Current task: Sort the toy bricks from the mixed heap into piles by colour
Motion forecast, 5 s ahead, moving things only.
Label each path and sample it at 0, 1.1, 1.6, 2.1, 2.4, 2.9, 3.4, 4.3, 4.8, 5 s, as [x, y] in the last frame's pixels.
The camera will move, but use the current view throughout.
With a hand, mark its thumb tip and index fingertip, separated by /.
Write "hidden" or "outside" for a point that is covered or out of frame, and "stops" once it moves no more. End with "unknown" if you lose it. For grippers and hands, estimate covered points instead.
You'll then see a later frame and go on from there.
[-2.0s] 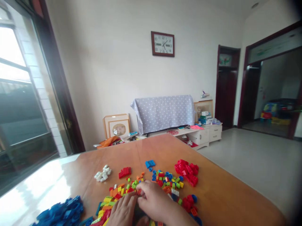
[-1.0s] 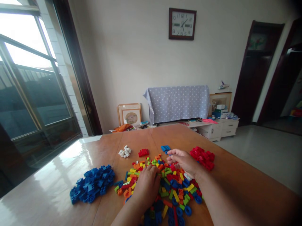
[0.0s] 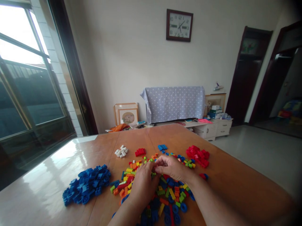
small red brick: hidden hidden hidden hidden [168, 176] [190, 152] [205, 154] hidden hidden hidden
left hand: [157, 174]/[159, 169] [156, 170]/[156, 169] [155, 170]/[156, 169] [155, 174]/[156, 173] [154, 175]/[156, 174] [154, 175]/[156, 174] [155, 174]/[156, 173] [157, 176]/[156, 175] stops
right hand: [156, 170]/[156, 167] [212, 157]/[210, 156] [213, 159]/[210, 153] [183, 162]/[180, 160] [163, 180]/[167, 174] [190, 152]/[189, 152] [206, 158]/[204, 155] [170, 191]/[166, 170] [168, 168]/[166, 170] [166, 166]/[163, 166]

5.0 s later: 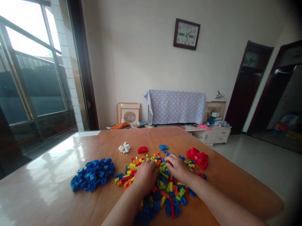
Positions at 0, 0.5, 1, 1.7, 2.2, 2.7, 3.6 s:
left hand: [155, 171]/[157, 170] [149, 166]/[154, 163] [149, 167]/[153, 162] [151, 170]/[157, 166] [147, 168]/[152, 165] [147, 166]/[152, 163] [155, 164]/[155, 160]
right hand: [168, 164]/[165, 163] [161, 164]/[156, 162] [159, 167]/[155, 166] [159, 166]/[157, 167] [152, 186]/[154, 171] [161, 175]/[156, 168] [161, 168]/[156, 159]

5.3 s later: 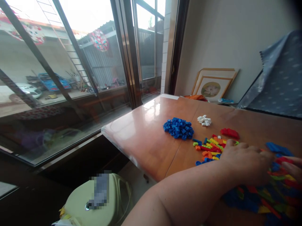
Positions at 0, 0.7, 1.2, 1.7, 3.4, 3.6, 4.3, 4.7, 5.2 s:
left hand: [268, 170]/[269, 162] [267, 170]/[270, 164] [280, 177]/[271, 170] [280, 174]/[262, 169] [280, 157]/[267, 159] [279, 157]/[267, 159] [278, 158]/[267, 161] [279, 168]/[270, 157] [261, 172]/[268, 165]

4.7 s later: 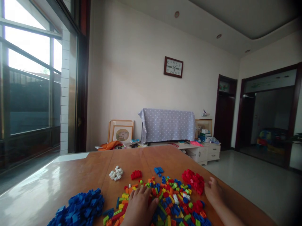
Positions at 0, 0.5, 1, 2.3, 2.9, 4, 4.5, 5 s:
left hand: [157, 199]/[154, 191] [154, 209]/[157, 197] [151, 202]/[155, 191] [148, 195]/[150, 190] [149, 197]/[151, 191] [101, 196]/[99, 188] unknown
right hand: [207, 183]/[210, 178] [205, 180]/[208, 177] [205, 182]/[209, 178] [164, 169]/[162, 169] [149, 191]/[148, 186] [161, 181]/[159, 181] stops

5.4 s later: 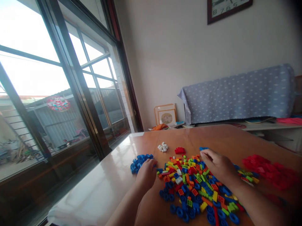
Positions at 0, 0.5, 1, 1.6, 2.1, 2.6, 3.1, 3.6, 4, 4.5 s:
left hand: [154, 169]/[158, 165] [161, 176]/[165, 172] [159, 162]/[163, 159] [159, 169]/[161, 170] [165, 166]/[168, 165] [204, 193]/[198, 167] [196, 169]/[198, 169] [223, 179]/[221, 172] [226, 180]/[225, 176] [216, 180]/[220, 175]
right hand: [203, 155]/[201, 156] [204, 155]/[201, 156] [204, 154]/[202, 156] [204, 154]/[202, 155] [205, 153]/[203, 155] [207, 150]/[205, 154] [210, 148]/[208, 152] [211, 148]/[208, 150] [211, 148]/[209, 150] [214, 145]/[211, 147]

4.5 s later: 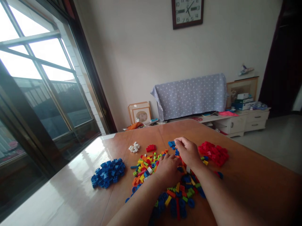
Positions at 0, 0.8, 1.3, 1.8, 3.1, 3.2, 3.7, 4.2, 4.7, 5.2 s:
small blue brick: hidden [149, 170] [114, 183] [110, 185] hidden hidden hidden hidden hidden hidden
left hand: [179, 173]/[182, 168] [151, 175]/[153, 169] [109, 191]/[113, 181] [109, 190]/[108, 183] [148, 196]/[146, 172] [155, 194]/[151, 168] [167, 177]/[162, 159] [173, 183]/[169, 170] [148, 167]/[150, 167] [145, 162]/[149, 159]
right hand: [176, 141]/[174, 143] [175, 144]/[173, 145] [175, 145]/[174, 146] [175, 145]/[174, 146] [173, 146]/[172, 149] [173, 146]/[172, 150] [173, 145]/[173, 149] [173, 145]/[172, 149] [173, 145]/[172, 149] [171, 150]/[172, 155]

